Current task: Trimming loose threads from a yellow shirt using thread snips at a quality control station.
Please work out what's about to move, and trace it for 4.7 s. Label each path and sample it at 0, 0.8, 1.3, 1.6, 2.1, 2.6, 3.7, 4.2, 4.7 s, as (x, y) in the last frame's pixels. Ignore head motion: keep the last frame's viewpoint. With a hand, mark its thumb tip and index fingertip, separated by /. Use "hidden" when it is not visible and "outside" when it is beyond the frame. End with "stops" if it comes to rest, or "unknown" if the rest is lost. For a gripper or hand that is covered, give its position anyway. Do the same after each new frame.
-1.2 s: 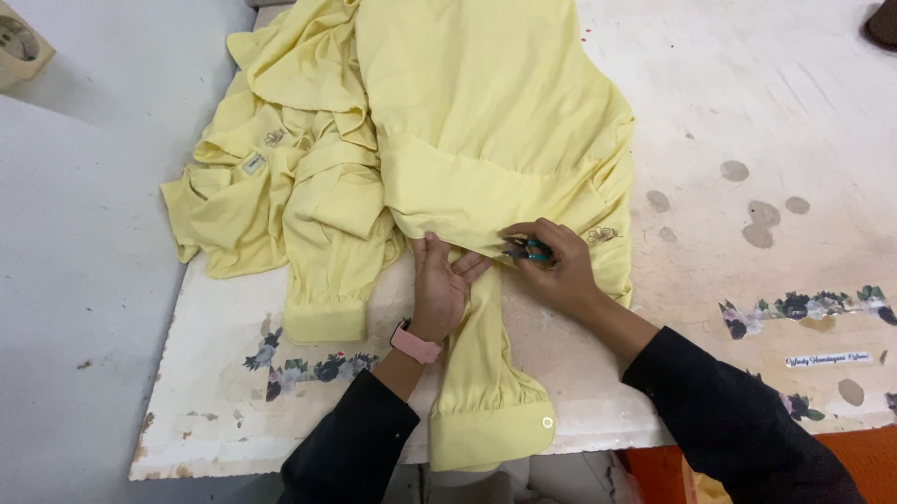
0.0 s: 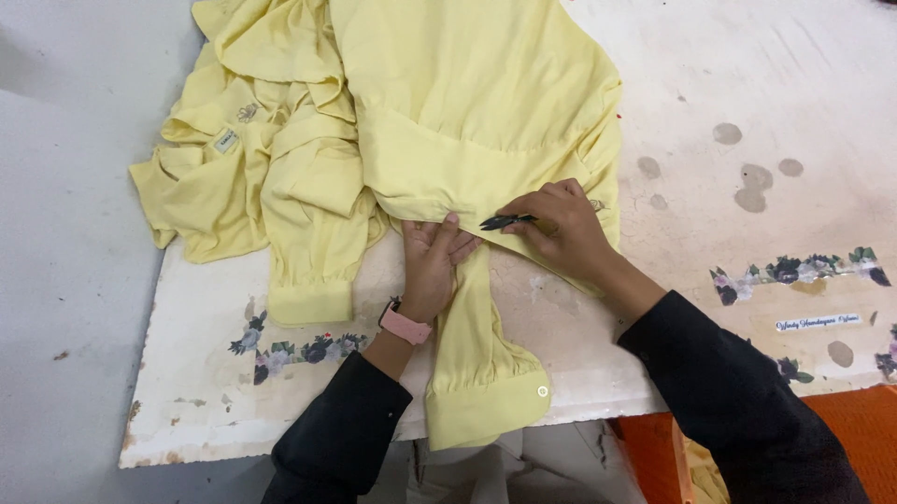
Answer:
yellow long-sleeved shirt: (479, 147) (457, 148) (464, 146) stops
teal and black thread snips: (510, 221) (556, 180) (526, 210) (523, 209) (499, 228) (498, 228) stops
left hand: (453, 212)/(422, 192) (398, 202)/(383, 212) (471, 234)/(441, 175) (464, 233)/(469, 213) (467, 239)/(456, 192) (465, 236)/(453, 190) (455, 234)/(440, 187) (456, 237)/(443, 192) (451, 231)/(442, 184)
right hand: (499, 227)/(500, 211) (528, 192)/(551, 158) (494, 225)/(507, 186) (497, 226)/(511, 185) (502, 232)/(495, 221) stops

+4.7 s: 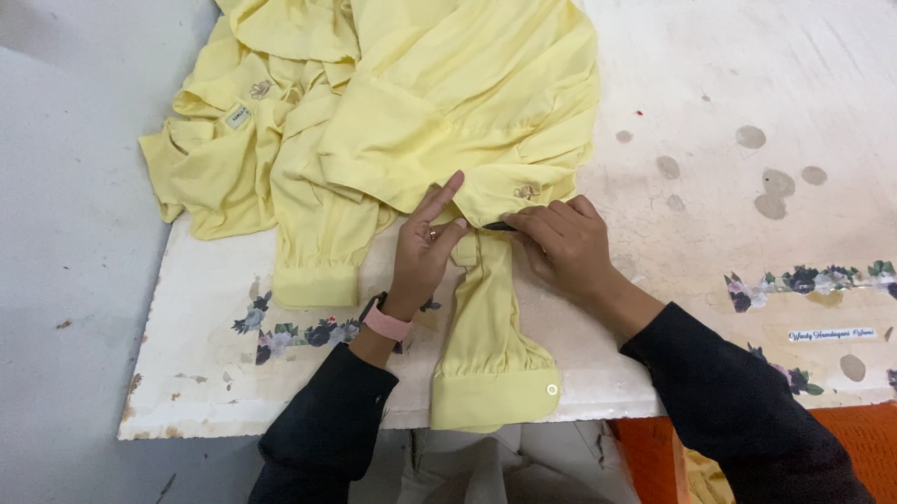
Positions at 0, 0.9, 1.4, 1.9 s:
teal and black thread snips: (507, 225) (516, 271) (515, 223) (516, 226)
left hand: (465, 221)/(459, 172) (483, 223)/(463, 179) (467, 213)/(461, 182) (475, 217)/(470, 186)
right hand: (511, 227)/(507, 218) (508, 253)/(501, 243) (511, 226)/(509, 208) (508, 230)/(508, 210)

